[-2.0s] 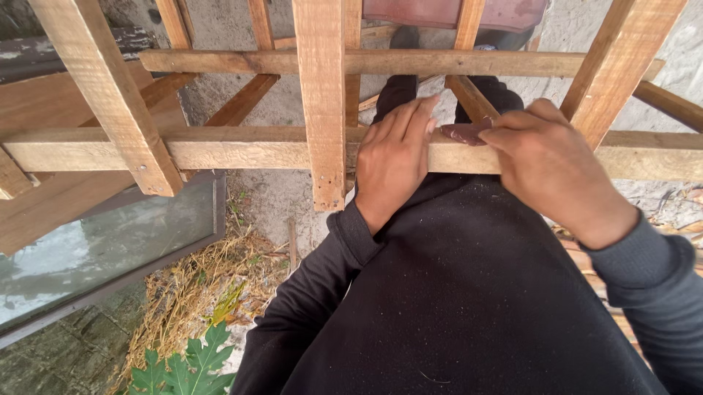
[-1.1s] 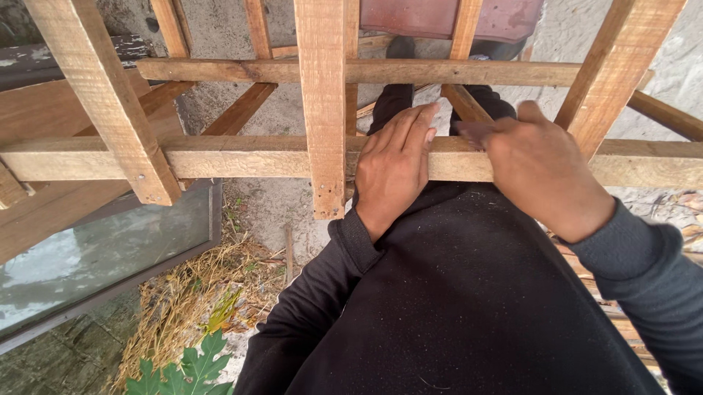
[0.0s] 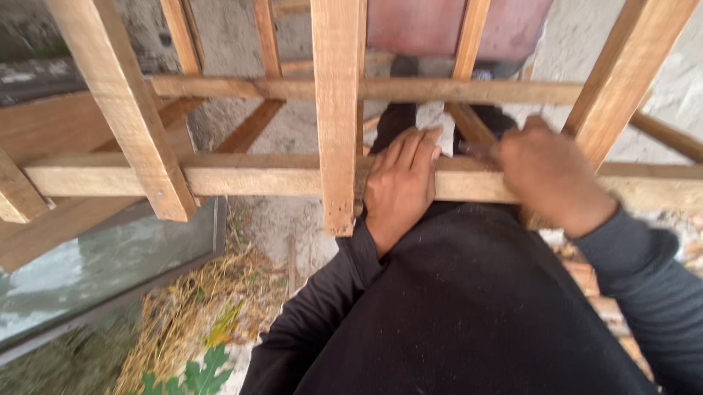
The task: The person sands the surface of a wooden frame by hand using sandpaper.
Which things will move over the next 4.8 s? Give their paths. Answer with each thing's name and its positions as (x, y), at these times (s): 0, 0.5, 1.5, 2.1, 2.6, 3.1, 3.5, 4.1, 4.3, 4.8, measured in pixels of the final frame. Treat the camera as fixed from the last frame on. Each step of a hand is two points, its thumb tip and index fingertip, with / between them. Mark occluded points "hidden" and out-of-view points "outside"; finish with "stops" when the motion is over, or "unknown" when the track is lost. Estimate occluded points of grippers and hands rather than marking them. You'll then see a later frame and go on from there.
dark red sandpaper piece: (485, 153) (443, 164) (475, 167) (452, 168) (481, 156) (444, 159) (458, 156) (446, 160) (410, 166) (406, 167)
left hand: (432, 155)/(434, 131) (430, 159)/(431, 135) (426, 157)/(424, 133) (429, 162)/(427, 136) (425, 152)/(422, 133) (425, 148)/(421, 133) (423, 151)/(422, 132) (362, 188)/(373, 157) (366, 188)/(374, 163) (354, 187)/(376, 165)
right hand: (508, 158)/(471, 147) (490, 164)/(450, 163) (512, 186)/(492, 175) (500, 168)/(467, 167) (512, 166)/(497, 157) (477, 161)/(449, 155) (490, 155)/(470, 159) (464, 167)/(456, 163) (430, 182)/(416, 173) (420, 180)/(412, 173)

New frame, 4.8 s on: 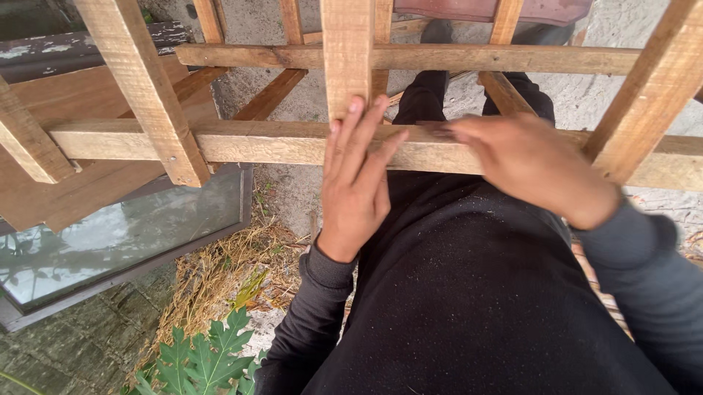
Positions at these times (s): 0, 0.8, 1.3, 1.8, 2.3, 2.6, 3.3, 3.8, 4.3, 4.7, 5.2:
dark red sandpaper piece: (439, 129) (429, 126) (421, 128) (393, 126) (393, 130) (417, 134) (410, 139) (390, 132) (436, 134) (450, 127) (507, 132)
right hand: (455, 144)/(445, 138) (450, 139)/(434, 130) (427, 137)/(421, 126) (391, 147)/(386, 132) (396, 156)/(390, 146) (427, 165)/(418, 148) (424, 161)/(403, 135) (404, 162)/(391, 143) (454, 160)/(424, 138) (466, 147)/(455, 131) (508, 151)/(503, 139)

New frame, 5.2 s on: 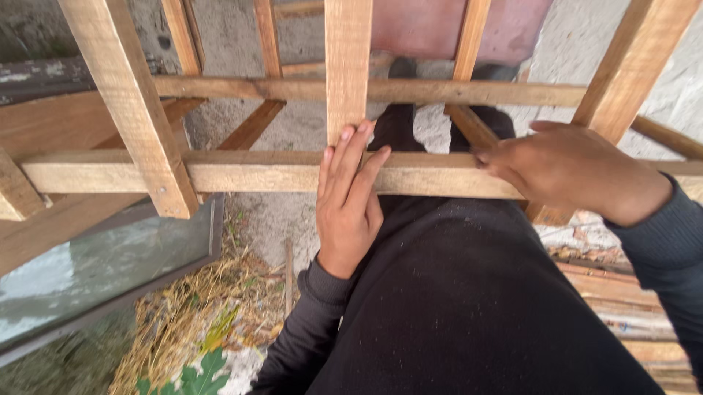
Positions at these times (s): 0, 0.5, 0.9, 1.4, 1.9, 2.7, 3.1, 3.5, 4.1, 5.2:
dark red sandpaper piece: (483, 158) (499, 161) (483, 160) (453, 167) (455, 166) (437, 169) (426, 170) (433, 183) (535, 189) (553, 166)
left hand: (360, 181)/(385, 151) (358, 181)/(382, 151) (383, 183)/(394, 157) (424, 182)/(425, 145) (437, 194)/(429, 159) (428, 220)/(411, 161) (431, 224)/(414, 155) (435, 235)/(418, 165) (513, 224)/(473, 162) (512, 194)/(475, 148)
right hand: (485, 175)/(480, 164) (495, 177)/(491, 159) (478, 175)/(480, 159) (459, 184)/(455, 173) (481, 176)/(466, 174) (431, 174)/(428, 161) (440, 191)/(434, 176) (460, 206)/(438, 184) (550, 204)/(529, 187) (580, 194)/(559, 169)

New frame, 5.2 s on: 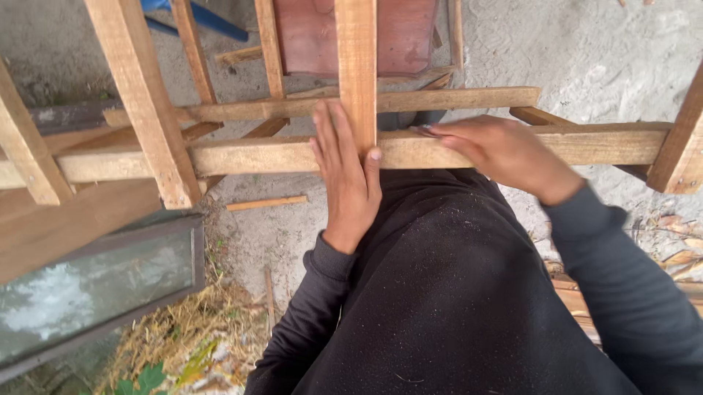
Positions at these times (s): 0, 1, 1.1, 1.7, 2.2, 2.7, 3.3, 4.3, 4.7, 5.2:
dark red sandpaper piece: (426, 132) (620, 144) (626, 142) (616, 168) (538, 223) (437, 245) (312, 210) (300, 125) (331, 137) (341, 170)
left hand: (373, 145)/(333, 105) (593, 133)/(575, 101) (591, 135)/(575, 104) (596, 163)/(567, 130) (503, 249)/(481, 233) (428, 295)/(419, 286) (343, 282)/(338, 283) (329, 231)/(336, 227) (325, 174)/(325, 175) (329, 203)/(330, 199)
right hand: (447, 152)/(436, 136) (643, 159)/(623, 148) (652, 154)/(628, 142) (662, 155)/(620, 164) (560, 217)/(536, 226) (463, 255)/(444, 249) (315, 219)/(313, 211) (296, 124)/(304, 111) (327, 143)/(331, 130) (341, 173)/(340, 163)

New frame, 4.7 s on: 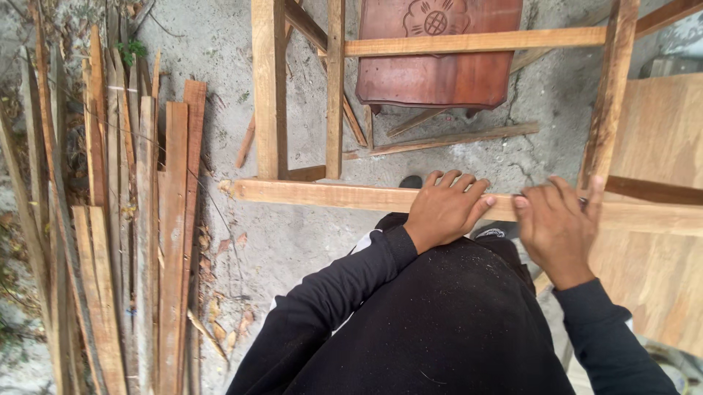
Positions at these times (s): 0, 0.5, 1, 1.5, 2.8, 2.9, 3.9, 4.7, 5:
dark red sandpaper piece: (521, 201) (477, 194) (413, 159) (427, 154) (421, 136) (425, 136) (455, 194) (430, 217) (416, 202)
left hand: (495, 199)/(488, 182) (454, 174)/(453, 166) (346, 126)/(348, 131) (331, 124)/(335, 126) (324, 109)/(328, 111) (327, 107)/(332, 110) (391, 152)/(393, 153) (405, 197)/(422, 172) (406, 187)/(421, 159)
right hand: (520, 197)/(528, 203) (475, 197)/(484, 194) (406, 163)/(420, 150) (418, 161)/(432, 144) (419, 165)/(408, 112) (419, 164)/(411, 113) (441, 213)/(455, 168) (414, 227)/(441, 201) (407, 205)/(427, 177)

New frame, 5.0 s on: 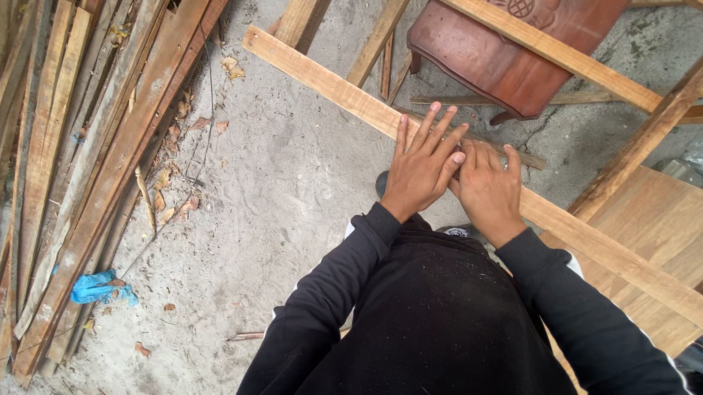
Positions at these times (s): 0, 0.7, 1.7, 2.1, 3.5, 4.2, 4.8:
dark red sandpaper piece: (458, 170) (447, 174) (386, 187) (333, 151) (339, 190) (348, 377) outside
left hand: (464, 157)/(467, 125) (432, 162)/(435, 126) (320, 163)/(312, 131) (289, 152)/(275, 121) (301, 180)/(313, 160) (346, 330)/(372, 323) (362, 370)/(379, 374)
right hand: (446, 175)/(467, 144) (434, 191)/(454, 155) (371, 208)/(391, 163) (324, 173)/(331, 124) (327, 217)/(331, 171) (328, 380)/(352, 378) outside

